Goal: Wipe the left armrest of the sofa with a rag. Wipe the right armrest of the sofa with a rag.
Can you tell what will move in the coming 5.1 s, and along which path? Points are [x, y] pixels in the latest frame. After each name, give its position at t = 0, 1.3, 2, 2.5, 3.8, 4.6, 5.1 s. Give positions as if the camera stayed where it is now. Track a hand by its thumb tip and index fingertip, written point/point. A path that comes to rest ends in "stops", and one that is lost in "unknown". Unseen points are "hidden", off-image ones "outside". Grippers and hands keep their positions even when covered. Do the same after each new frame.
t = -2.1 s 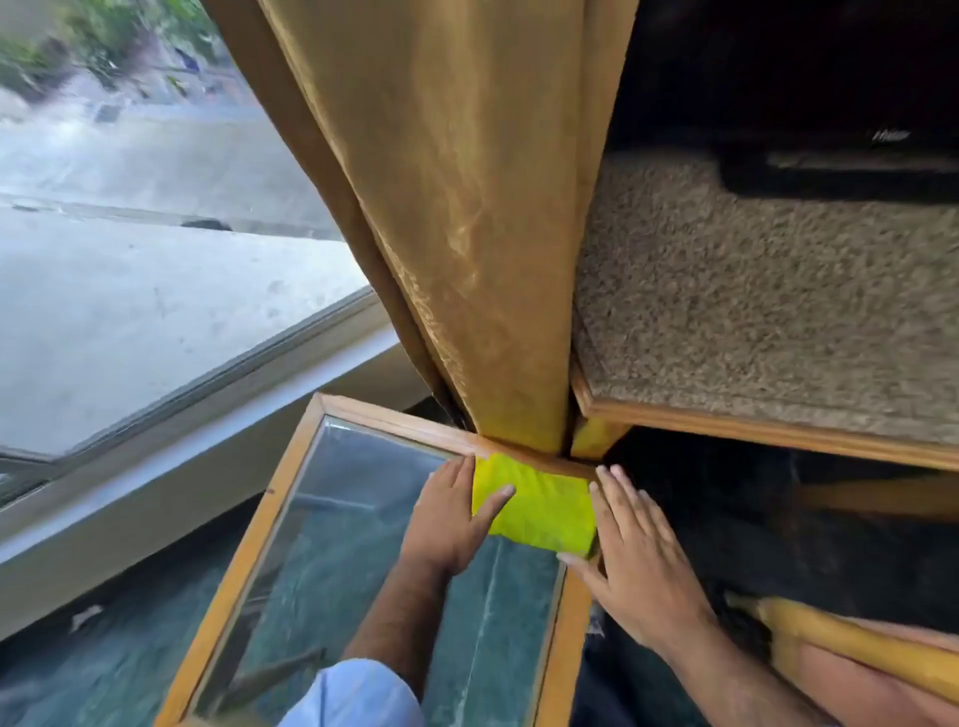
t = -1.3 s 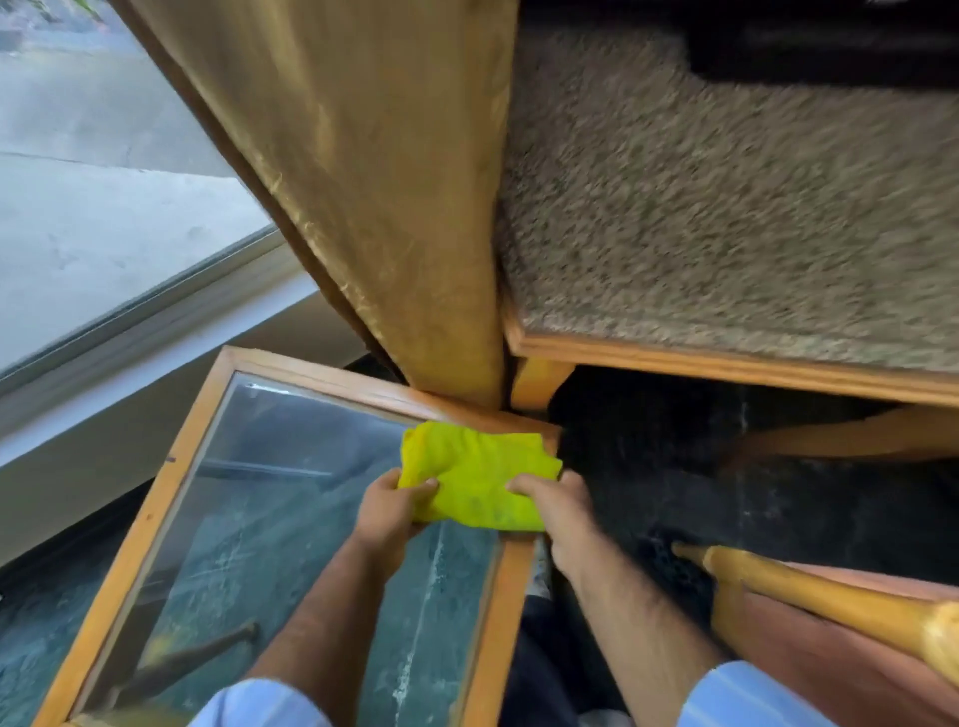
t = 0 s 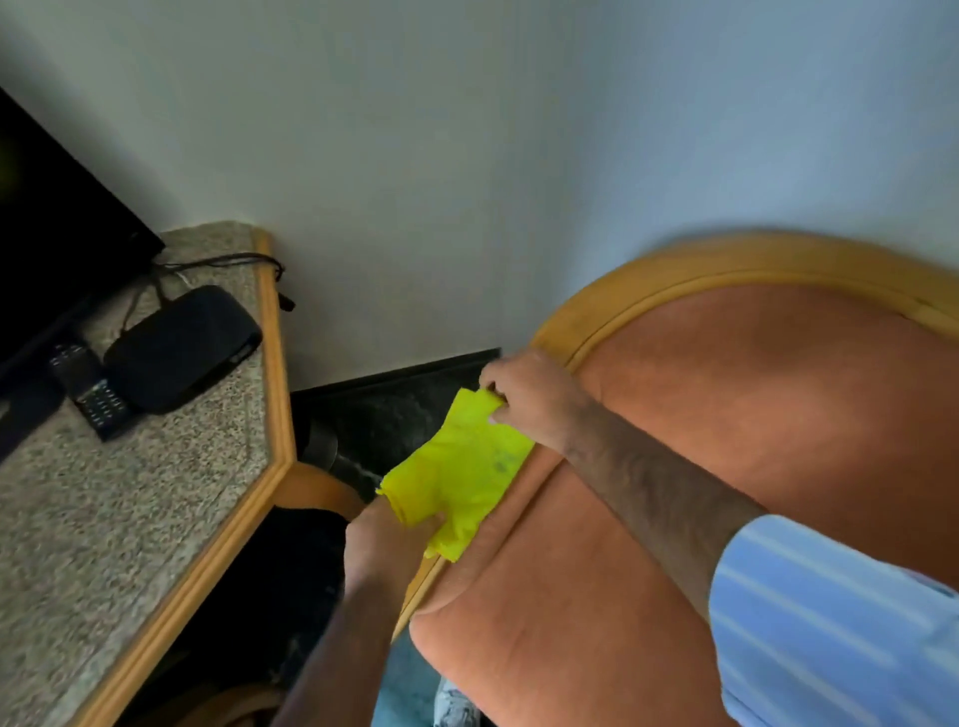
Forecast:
yellow-green rag: [457, 471] [413, 529] [413, 530] [467, 459] outside outside outside
left hand: [446, 517]/[394, 516] [456, 561]/[450, 503] [461, 538]/[460, 489] [432, 423]/[396, 391] outside outside outside
right hand: [485, 408]/[498, 381] [522, 343]/[515, 312] [523, 342]/[516, 311] [517, 385]/[534, 390] outside outside outside

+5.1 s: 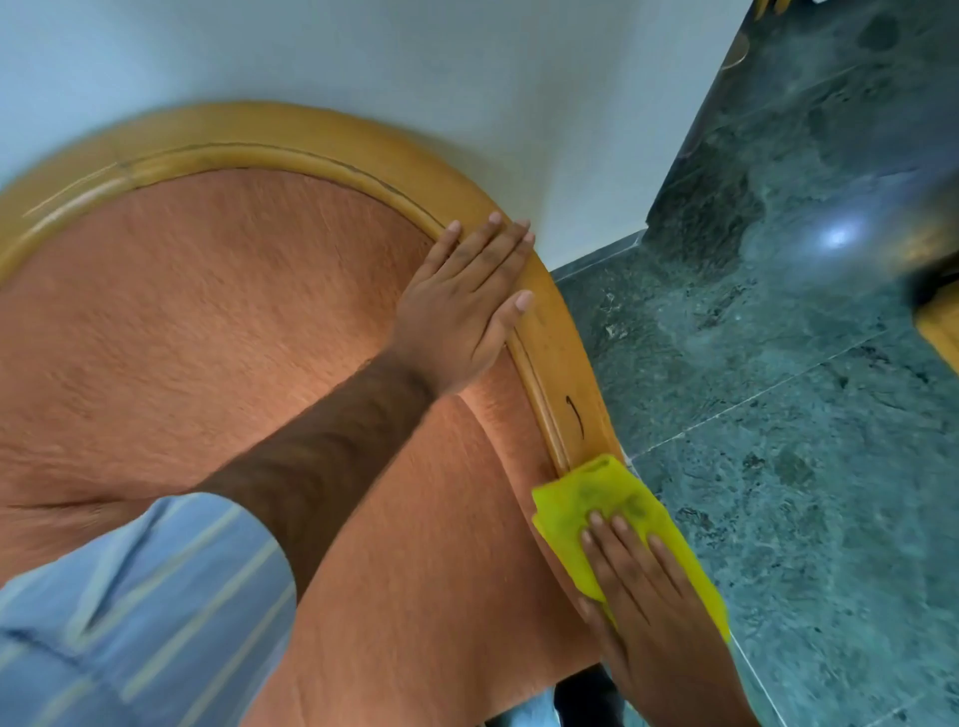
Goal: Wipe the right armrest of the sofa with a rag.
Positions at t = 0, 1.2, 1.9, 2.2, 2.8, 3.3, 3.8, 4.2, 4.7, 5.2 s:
yellow-green rag: [626, 552] [626, 542] [616, 520] [572, 394] [573, 386] [605, 487] [583, 413] [574, 409] [579, 425] [338, 508]
left hand: [519, 287]/[521, 231] [523, 282]/[522, 227] [522, 279]/[521, 227] [523, 286]/[520, 231] [524, 285]/[521, 228] [530, 290]/[521, 229] [534, 368]/[511, 357] [545, 346]/[508, 351] [533, 363]/[514, 354] [255, 471]/[231, 482]
right hand: [578, 580]/[585, 515] [589, 561]/[591, 507] [568, 531]/[584, 475] [535, 415]/[564, 355] [535, 409]/[552, 350] [564, 518]/[582, 456] [537, 449]/[554, 385] [546, 438]/[560, 371] [634, 468]/[632, 459] [425, 554]/[441, 503]

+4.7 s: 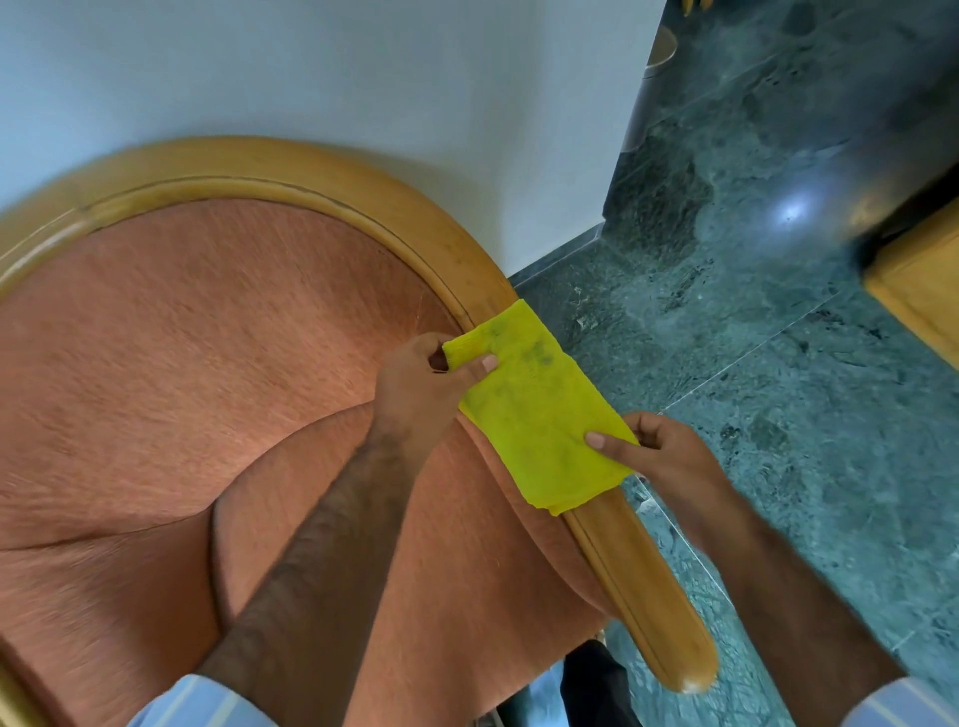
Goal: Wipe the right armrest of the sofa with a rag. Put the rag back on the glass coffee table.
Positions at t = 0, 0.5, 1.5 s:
yellow-green rag: [538, 408] [323, 501] outside
left hand: [489, 355]/[472, 349] [234, 480]/[213, 493] outside
right hand: [592, 441]/[594, 435] [401, 538]/[414, 492] outside

